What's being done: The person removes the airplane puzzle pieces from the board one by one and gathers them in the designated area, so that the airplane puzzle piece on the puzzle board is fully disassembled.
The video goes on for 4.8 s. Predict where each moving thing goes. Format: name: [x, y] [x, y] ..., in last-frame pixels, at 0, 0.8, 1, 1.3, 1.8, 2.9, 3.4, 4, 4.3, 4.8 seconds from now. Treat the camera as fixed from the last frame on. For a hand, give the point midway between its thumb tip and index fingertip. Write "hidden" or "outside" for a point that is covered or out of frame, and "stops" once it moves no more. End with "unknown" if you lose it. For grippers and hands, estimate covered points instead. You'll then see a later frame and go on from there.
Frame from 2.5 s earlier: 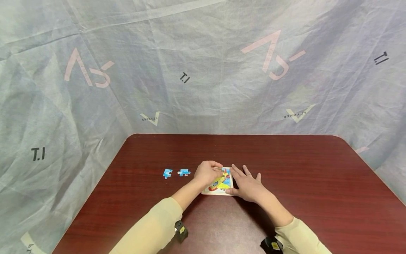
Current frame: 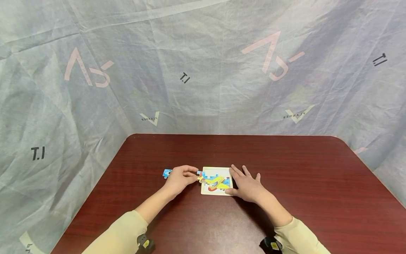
blue, red and yellow puzzle piece: [200, 176] [190, 179] [187, 178] [182, 178] [189, 177] [195, 176] stops
left hand: [200, 175] [189, 178] [185, 178] [180, 177] [188, 175] [194, 174] [199, 176] [206, 179] [209, 180] [209, 180]

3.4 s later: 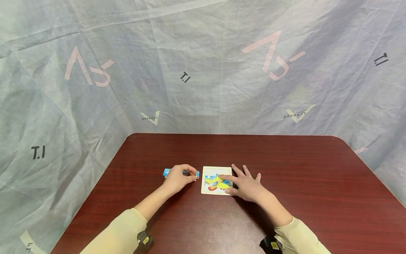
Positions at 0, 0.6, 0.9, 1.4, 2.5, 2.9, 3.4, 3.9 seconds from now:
left hand: [199, 176] [206, 179] [209, 179] [209, 180] [209, 177] [209, 177] [208, 176] [205, 175]

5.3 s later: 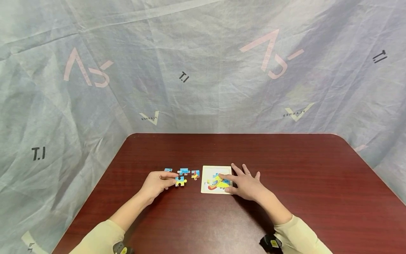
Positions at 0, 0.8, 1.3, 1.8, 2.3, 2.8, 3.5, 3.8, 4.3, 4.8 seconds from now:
blue puzzle piece with yellow wing: [181, 181] [169, 183] [165, 184] stops
left hand: [179, 179] [168, 180] [164, 180] [163, 180] [162, 180] [164, 177] [177, 177] [181, 176] [191, 176] [200, 177]

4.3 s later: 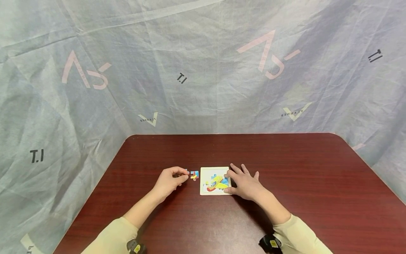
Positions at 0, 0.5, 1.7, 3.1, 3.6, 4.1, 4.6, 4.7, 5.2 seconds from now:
left hand: [190, 176] [199, 177] [215, 178] [218, 179] [218, 178] [216, 176] [216, 173] stops

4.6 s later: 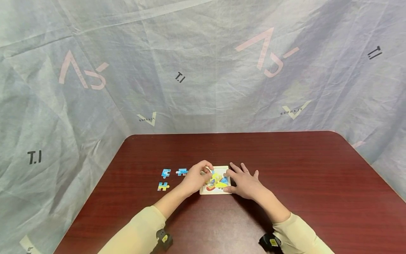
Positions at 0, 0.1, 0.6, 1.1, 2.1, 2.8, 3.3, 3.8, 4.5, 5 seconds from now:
puzzle piece with yellow fuselage: [214, 176] [213, 176] [211, 177] [204, 179] [195, 182] [188, 183] [184, 184] [181, 183] stops
left hand: [215, 173] [215, 173] [212, 172] [206, 174] [196, 176] [190, 177] [186, 178] [182, 178] stops

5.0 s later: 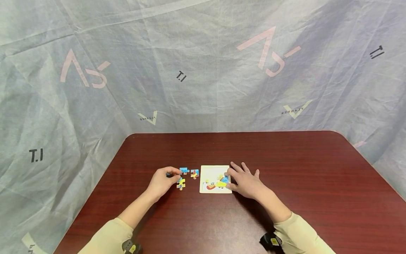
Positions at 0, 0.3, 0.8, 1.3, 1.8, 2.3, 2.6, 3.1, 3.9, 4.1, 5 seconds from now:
left hand: [183, 176] [186, 176] [192, 176] [199, 177] [202, 176] [207, 175] [210, 176] [215, 177] [221, 177] stops

